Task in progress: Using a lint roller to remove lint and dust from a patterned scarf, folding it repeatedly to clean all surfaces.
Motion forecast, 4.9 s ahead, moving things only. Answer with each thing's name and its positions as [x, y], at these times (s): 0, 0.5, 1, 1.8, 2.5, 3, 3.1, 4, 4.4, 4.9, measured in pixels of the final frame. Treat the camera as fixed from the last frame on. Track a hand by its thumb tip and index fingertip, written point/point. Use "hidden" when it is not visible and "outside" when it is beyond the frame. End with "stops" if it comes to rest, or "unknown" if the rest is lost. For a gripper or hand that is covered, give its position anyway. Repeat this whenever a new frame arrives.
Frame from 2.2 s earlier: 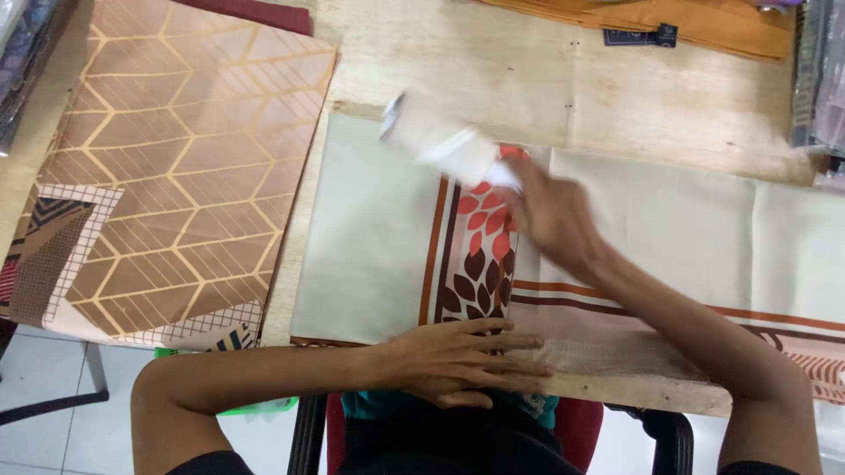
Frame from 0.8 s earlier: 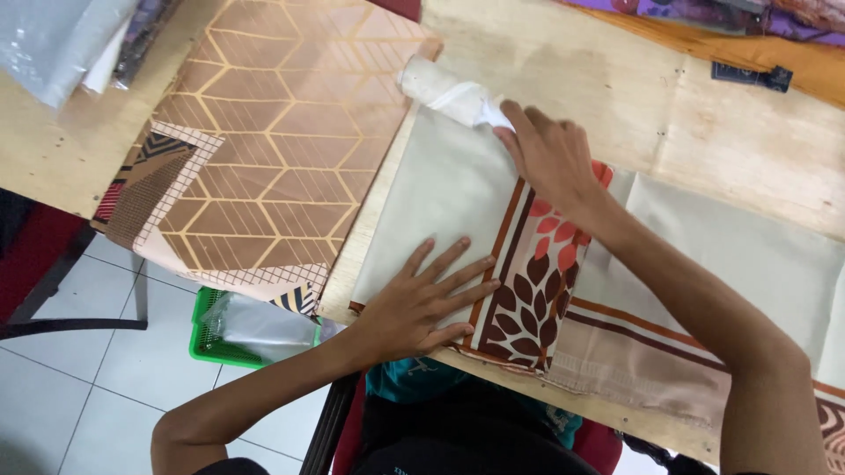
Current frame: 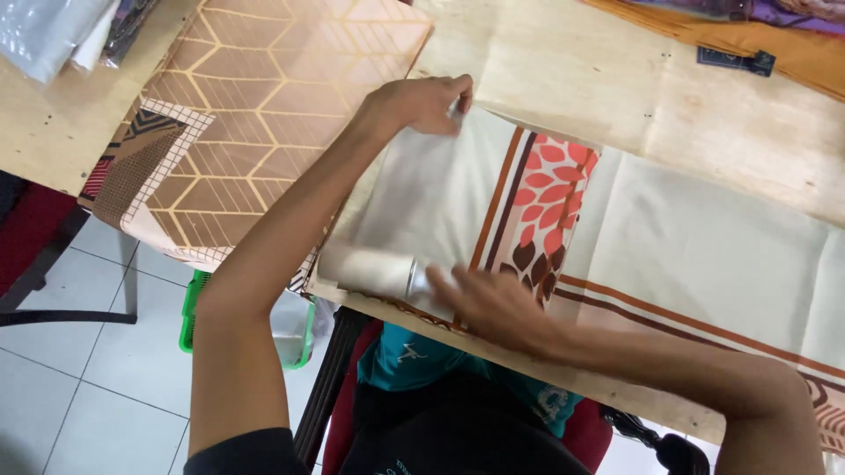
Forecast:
white lint roller: [385, 273] [413, 266] [475, 322] [700, 224] [624, 250] [622, 307] [615, 316] [735, 406] [730, 387] [655, 364]
left hand: [448, 126]/[456, 113] [460, 141]/[457, 115] [460, 127]/[457, 98] [452, 165]/[436, 128] [572, 246]/[602, 157] [554, 369]/[616, 331] [571, 333]/[596, 283] [569, 353]/[616, 255] stops
right hand: [447, 298]/[431, 271] [473, 297]/[458, 263] [551, 351]/[525, 316] [726, 284]/[731, 265] [675, 277]/[668, 256] [640, 385]/[655, 350] [617, 392]/[637, 366] [693, 471]/[714, 463] [696, 448]/[720, 444] [642, 431]/[654, 412]

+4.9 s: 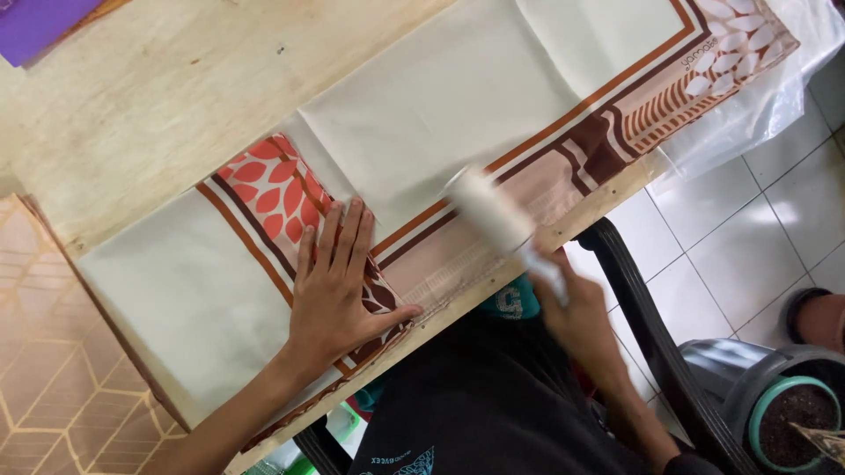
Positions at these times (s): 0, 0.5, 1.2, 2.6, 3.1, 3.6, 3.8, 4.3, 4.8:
white lint roller: [500, 220] [456, 262] [445, 289] [542, 94] [337, 154] [506, 29] [387, 117] [419, 126] [459, 68]
left hand: [426, 312]/[372, 210] [426, 313]/[370, 213] [425, 311]/[371, 213] [383, 265]/[323, 178] [319, 211]/[248, 139] [321, 212]/[251, 140] [322, 214]/[251, 141] [316, 212]/[240, 135] [351, 238]/[289, 158]
right hand: [533, 279]/[531, 253] [498, 322]/[493, 287] [491, 348]/[484, 312] [559, 167]/[562, 146] [389, 207]/[378, 183] [517, 103]/[530, 68] [435, 175]/[426, 151] [443, 194]/[445, 158] [484, 139]/[493, 116]

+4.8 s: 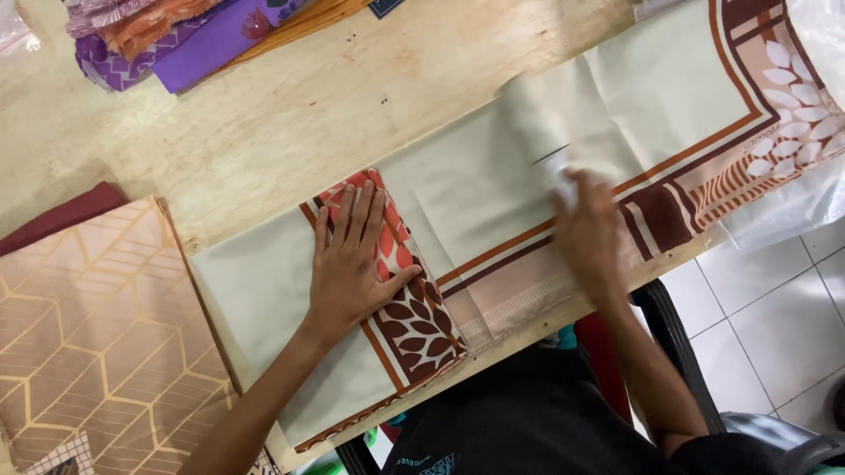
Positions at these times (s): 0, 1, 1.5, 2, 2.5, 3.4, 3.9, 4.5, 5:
white lint roller: [539, 129] [590, 149] [590, 155] [493, 237] [597, 180] [554, 171] [472, 187] [464, 150] [496, 136]
left hand: [425, 267]/[383, 192] [432, 288]/[433, 227] [433, 287]/[433, 226] [435, 288]/[431, 224] stops
right hand: [554, 193]/[564, 174] [591, 217]/[603, 195] [606, 215]/[613, 192] [531, 294]/[534, 270] [601, 246]/[613, 224] [572, 230]/[582, 214] [504, 241]/[507, 221] [498, 206]/[500, 183] [520, 193]/[527, 170]

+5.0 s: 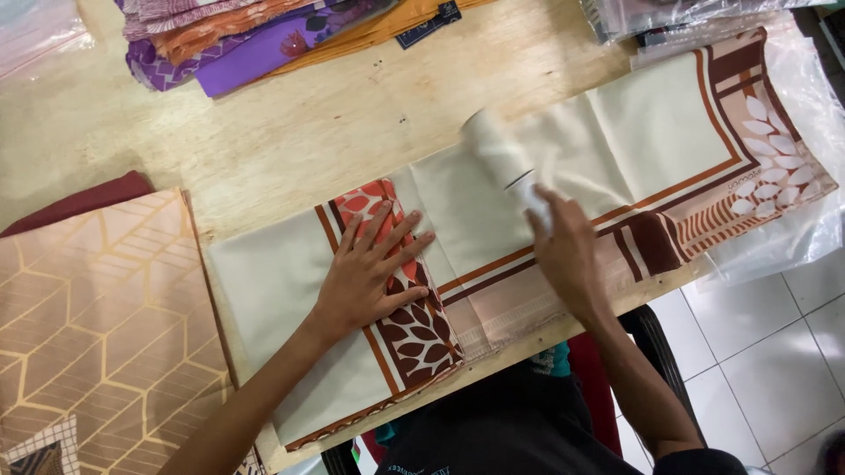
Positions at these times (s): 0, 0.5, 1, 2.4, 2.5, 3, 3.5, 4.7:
white lint roller: [504, 157] [567, 139] [483, 194] [467, 208] [458, 210] [473, 253] [472, 260] [450, 275]
left hand: [434, 294]/[435, 232] [434, 295]/[435, 235] [432, 285]/[397, 206] [401, 239]/[393, 194] [387, 222]/[417, 184] [404, 207]/[424, 176] stops
right hand: [523, 211]/[531, 190] [572, 204]/[584, 181] [511, 248]/[513, 225] [521, 240]/[512, 218] [511, 230]/[498, 205] [519, 249]/[503, 232] [523, 261]/[511, 241] [508, 281]/[488, 261]

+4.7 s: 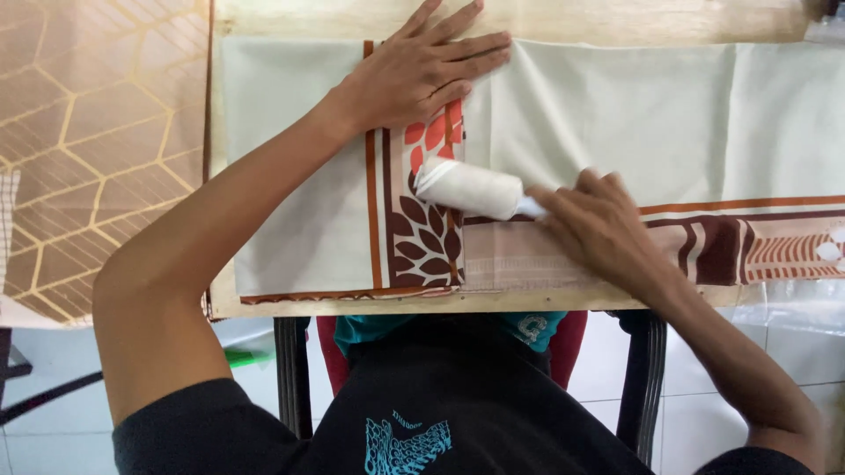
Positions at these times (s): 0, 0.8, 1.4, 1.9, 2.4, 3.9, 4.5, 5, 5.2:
white lint roller: [481, 191] [532, 256] [787, 241] [767, 240] [599, 256] [713, 264] [590, 210] [722, 180] [624, 114]
left hand: [474, 85]/[512, 51] [490, 264]/[521, 167] [617, 189]/[679, 140] [729, 120]/[778, 87] [611, 224]/[652, 115] [568, 247]/[615, 119] [563, 249]/[598, 122] stops
right hand: [542, 223]/[530, 192] [544, 328]/[554, 302] [738, 282]/[771, 268] [731, 288]/[736, 283] [601, 328]/[609, 315] [687, 336]/[711, 330] [586, 281]/[604, 265] [677, 249]/[706, 241] [614, 183]/[629, 171]

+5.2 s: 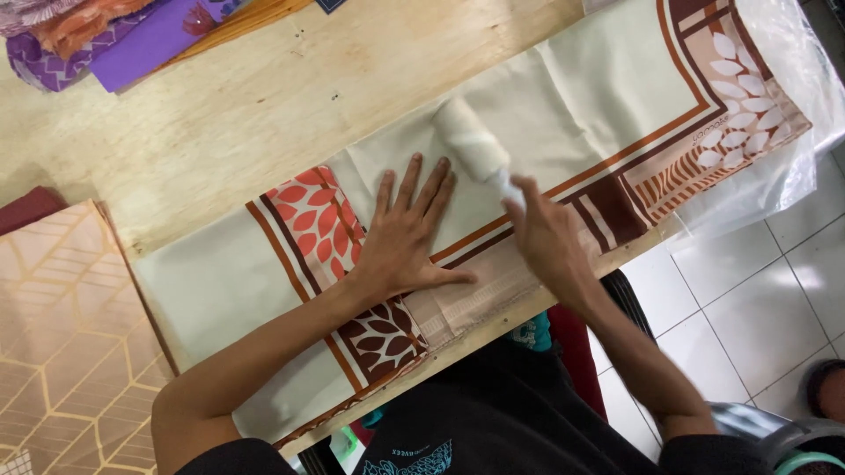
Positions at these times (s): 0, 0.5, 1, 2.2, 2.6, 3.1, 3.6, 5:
white lint roller: [478, 149] [471, 125] [486, 121] [505, 181] [413, 222] [390, 342] [309, 253] [204, 332]
left hand: [483, 285]/[455, 174] [481, 283]/[455, 175] [440, 210]/[402, 130] [412, 183]/[413, 137] [303, 196]/[293, 134] [314, 229]/[328, 192] [333, 384]/[327, 371] [207, 285]/[219, 282]
right hand: [500, 206]/[510, 186] [502, 178]/[509, 154] [516, 172]/[523, 153] [533, 234]/[541, 207] [464, 256]/[463, 231] [450, 326]/[417, 316] [375, 259]/[352, 245] [263, 321]/[231, 307]

